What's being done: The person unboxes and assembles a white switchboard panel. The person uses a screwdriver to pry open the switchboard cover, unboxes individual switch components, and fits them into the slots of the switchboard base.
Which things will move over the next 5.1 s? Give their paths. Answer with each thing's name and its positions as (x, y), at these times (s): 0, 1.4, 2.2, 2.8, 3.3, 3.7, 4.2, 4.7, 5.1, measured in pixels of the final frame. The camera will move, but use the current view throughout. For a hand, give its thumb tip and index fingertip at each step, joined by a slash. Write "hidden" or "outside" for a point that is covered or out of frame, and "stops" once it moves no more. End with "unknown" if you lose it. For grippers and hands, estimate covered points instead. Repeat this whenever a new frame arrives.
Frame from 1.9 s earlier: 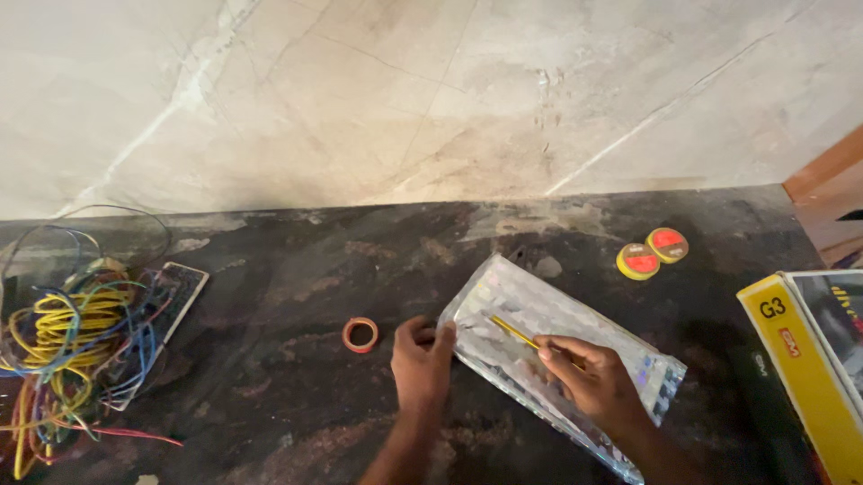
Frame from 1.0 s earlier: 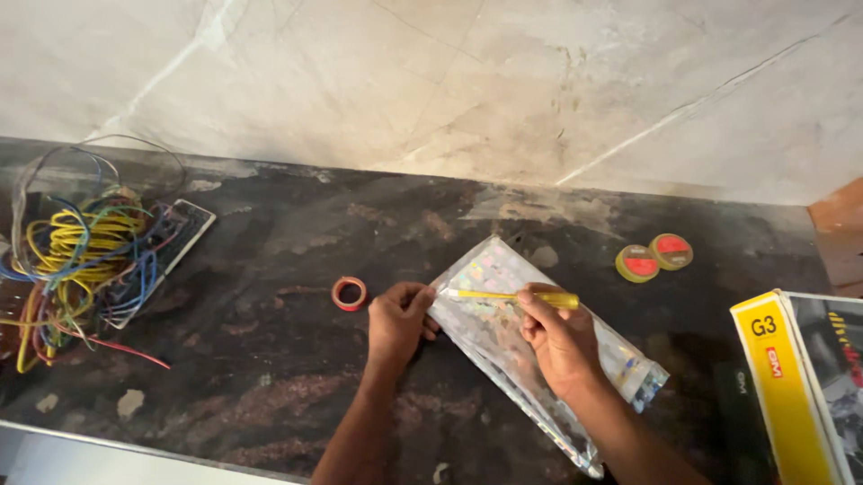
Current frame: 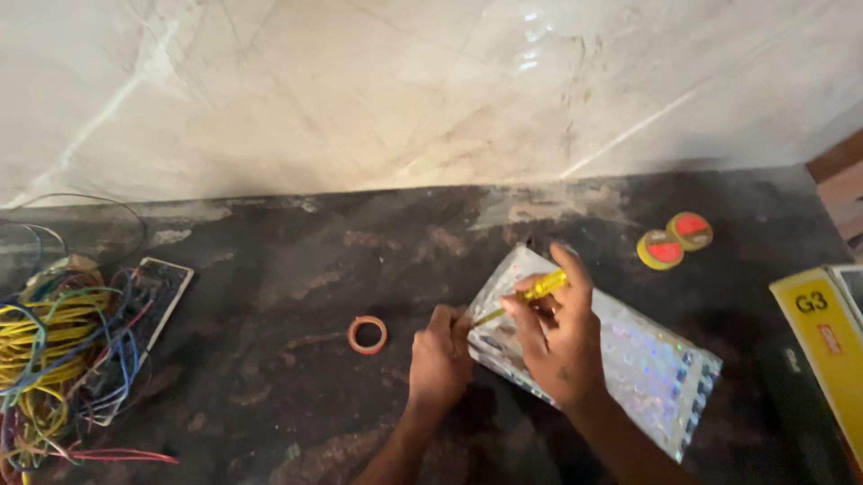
yellow screwdriver: (520, 298) (548, 232) (554, 242) (626, 181) (565, 241) (548, 229) (624, 206) (560, 274) (557, 275)
holographic foil packaging bag: (600, 357) (578, 358) (589, 365) (575, 367) (576, 374) (570, 371) (572, 365) (559, 373) (564, 373)
left hand: (465, 314)/(461, 322) (465, 324)/(463, 329) (498, 287)/(491, 296) (494, 297)/(487, 304) (497, 290)/(487, 294) (495, 293)/(485, 297) (482, 294)/(477, 308) (509, 266)/(499, 279) (507, 279)/(529, 292)
right hand: (511, 304)/(556, 251) (547, 227)/(573, 183) (544, 242)/(586, 188) (603, 182)/(618, 155) (556, 240)/(577, 217) (538, 223)/(553, 201) (607, 218)/(619, 208) (540, 288)/(562, 295) (526, 276)/(551, 300)

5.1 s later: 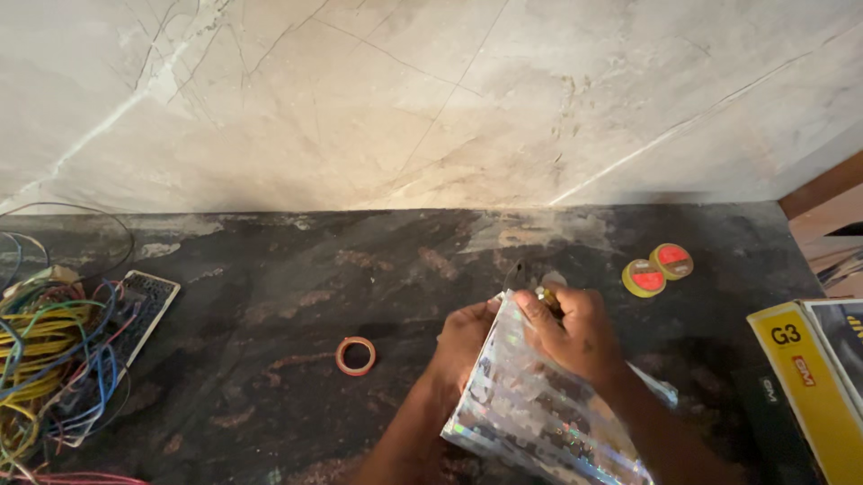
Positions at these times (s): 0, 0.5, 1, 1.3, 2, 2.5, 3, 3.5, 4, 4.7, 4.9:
yellow screwdriver: (549, 299) (573, 273) (570, 276) (563, 277) (583, 260) (584, 270) (534, 304) (503, 342) (512, 342) (522, 381) (526, 383)
holographic foil packaging bag: (553, 397) (570, 375) (570, 376) (576, 374) (589, 362) (588, 360) (572, 370) (584, 371) (583, 367) (588, 376) (587, 363)
left hand: (500, 301)/(521, 315) (475, 336)/(501, 364) (478, 334)/(498, 365) (477, 334)/(493, 364) (480, 347)/(510, 366) (475, 342)/(498, 356) (469, 335)/(493, 350) (456, 357)/(470, 365) (466, 342)/(470, 368) (498, 310)/(499, 341) (474, 301)/(486, 330)
right hand: (519, 299)/(542, 324) (543, 273)/(555, 299) (537, 276)/(552, 302) (529, 276)/(551, 295) (544, 263)/(566, 278) (544, 274)/(567, 286) (504, 302)/(506, 275) (450, 410)/(483, 368) (456, 413)/(506, 371) (467, 463)/(516, 422) (461, 467)/(505, 424)

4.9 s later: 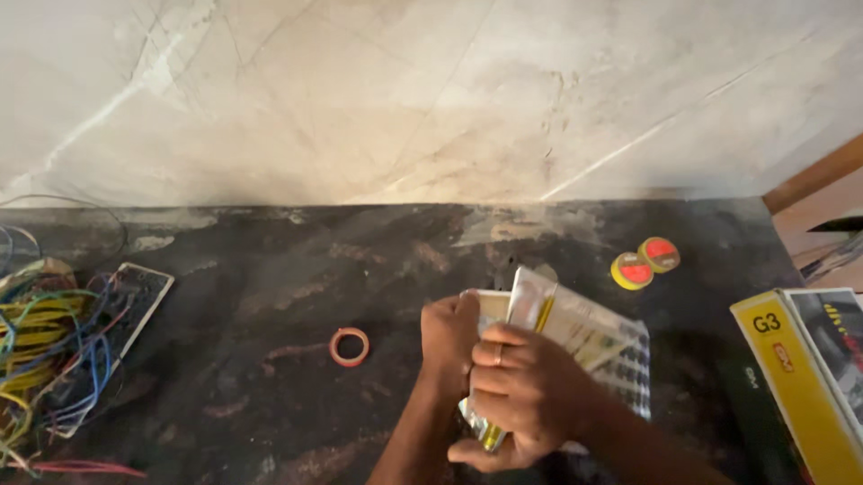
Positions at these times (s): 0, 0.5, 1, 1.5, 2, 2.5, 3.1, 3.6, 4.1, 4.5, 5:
yellow screwdriver: (519, 370) (567, 359) (578, 388) (585, 406) (571, 397) (579, 383) (576, 376) (682, 323) (698, 346) (690, 343) (665, 374)
holographic foil packaging bag: (580, 353) (566, 319) (523, 274) (461, 266) (456, 262) (472, 247) (493, 231) (424, 224) (238, 200) (216, 256) (236, 281)
white switchboard cover plate: hidden (591, 286) (620, 311) (499, 271) (492, 270) (510, 249) (527, 232) (569, 273) (572, 308) (567, 313) (553, 309)
left hand: (470, 294)/(482, 323) (509, 348)/(519, 379) (538, 380)/(532, 342) (488, 333)/(482, 308) (470, 341)/(479, 348) (463, 329)/(464, 305) (506, 344)/(514, 328) (419, 340)/(425, 323) (288, 298)/(296, 296) (270, 322)/(273, 322) (253, 360)/(248, 332)
right hand: (455, 453)/(498, 411) (474, 418)/(517, 385) (592, 409)/(608, 401) (557, 335)/(577, 331) (558, 327)/(564, 342) (585, 308)/(579, 326) (610, 305)/(596, 321) (626, 326)/(639, 302) (679, 321)/(664, 332) (672, 324)/(659, 330) (640, 320)/(651, 322)

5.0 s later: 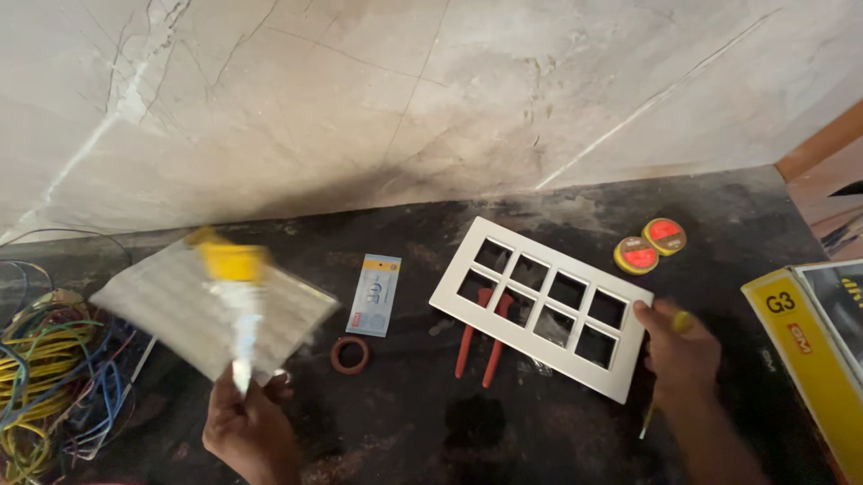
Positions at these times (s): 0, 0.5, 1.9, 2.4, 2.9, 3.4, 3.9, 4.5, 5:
yellow screwdriver: (670, 361) (585, 397) (576, 298) (625, 304) (613, 361) (563, 350) (607, 411) (594, 403) (629, 391)
holographic foil packaging bag: (222, 303) (470, 309) (486, 371) (287, 266) (287, 278) stops
white switchboard cover plate: (542, 307) (551, 306) (551, 306) (551, 306) (551, 306) (551, 306) (551, 306) (551, 306) (562, 297)
small clear screw packet: hidden hidden hidden hidden (549, 371) (503, 348) (396, 306) stops
small clear screw packet: hidden hidden hidden hidden hidden hidden hidden (484, 356) (429, 322)
left hand: (248, 378)/(242, 351) (386, 391)/(392, 396) (402, 312)/(409, 315) (271, 300)/(239, 289) (492, 360)/(462, 311) (491, 348)/(498, 342) (393, 307)/(344, 297) (514, 353)/(492, 332) (450, 332)/(425, 303)
right hand: (641, 307)/(654, 308) (576, 298)/(531, 300) (567, 322)/(545, 322) (579, 309)/(580, 303) (553, 344)/(566, 323) (520, 360)/(520, 346) (550, 408)/(549, 375) (540, 379)/(549, 364) (552, 386)/(576, 337)

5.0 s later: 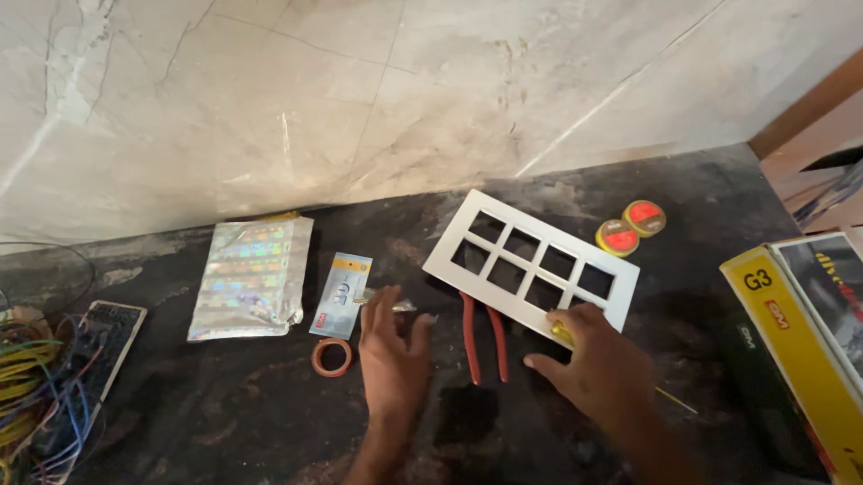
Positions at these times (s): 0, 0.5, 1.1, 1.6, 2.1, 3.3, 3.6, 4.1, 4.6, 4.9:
yellow screwdriver: (607, 361) (625, 342) (677, 286) (644, 313) (554, 353) (583, 372) (585, 364) (602, 377) (627, 392) (604, 399)
white switchboard cover plate: (533, 269) (538, 266) (543, 280) (547, 294) (515, 306) (527, 263) (538, 262) (569, 272) (547, 274) (532, 290)
black switchboard base frame: hidden hidden (554, 285) (541, 298) hidden hidden hidden hidden hidden hidden
red-handled pliers: (483, 323) (471, 295) (381, 284) (379, 292) stops
left hand: (425, 317)/(398, 290) (488, 336)/(483, 296) (437, 307)/(407, 280) (502, 309)/(461, 287) (465, 300)/(509, 292) (441, 263)/(491, 251) (436, 263)/(483, 229) (456, 275)/(498, 251) (451, 279)/(482, 258) (445, 282)/(479, 265)
right hand: (532, 363)/(553, 313) (551, 333)/(561, 304) (635, 286)/(628, 301) (600, 314)/(586, 321) (532, 311)/(511, 305) (582, 393)/(582, 350) (598, 401)/(586, 347) (609, 411)/(610, 377) (636, 428)/(639, 396) (612, 431)/(613, 400)

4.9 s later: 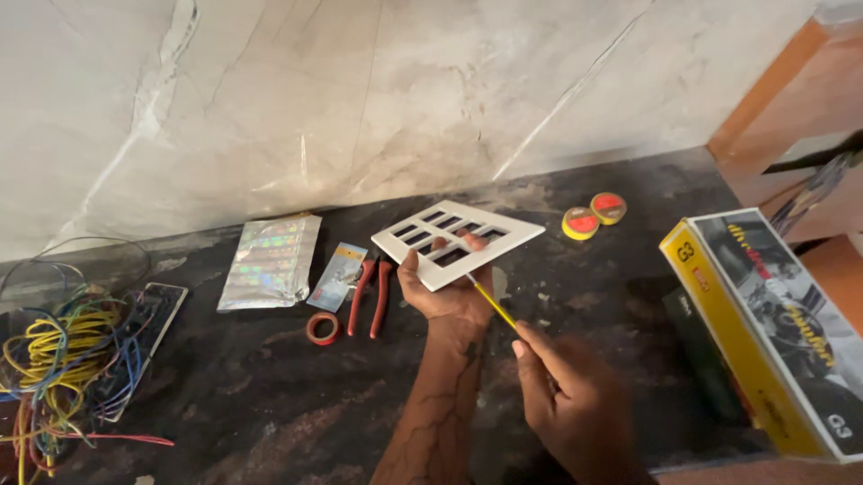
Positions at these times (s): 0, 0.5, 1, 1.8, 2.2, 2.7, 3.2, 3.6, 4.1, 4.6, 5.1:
yellow screwdriver: (515, 327) (488, 338) (473, 322) (478, 311) (512, 313) (518, 320) (517, 304) (502, 297) (510, 292) (627, 268) (589, 351)
white switchboard cover plate: (453, 240) (438, 242) (430, 239) (436, 244) (444, 237) (452, 234) (441, 232) (443, 234) (445, 235) (547, 225) (516, 281)
black switchboard base frame: hidden hidden hidden (439, 288) hidden hidden hidden hidden (460, 270) (455, 259) (404, 286)
left hand: (410, 253)/(441, 243) (399, 255)/(432, 250) (390, 253)/(423, 251) (412, 256)/(441, 258) (451, 283)/(449, 237) (479, 294)/(462, 235) (453, 294)/(447, 239) (480, 299)/(469, 245) (495, 301)/(475, 246) (438, 351)/(460, 281) (359, 341)/(384, 307)
right hand: (521, 352)/(521, 327) (489, 372)/(491, 342) (480, 364)/(478, 323) (485, 320)/(502, 335) (515, 320)/(527, 309) (524, 343)/(519, 320) (523, 314)/(530, 314) (492, 308)/(499, 284) (508, 296)/(509, 283) (598, 256)/(594, 266) (583, 304)/(569, 312)

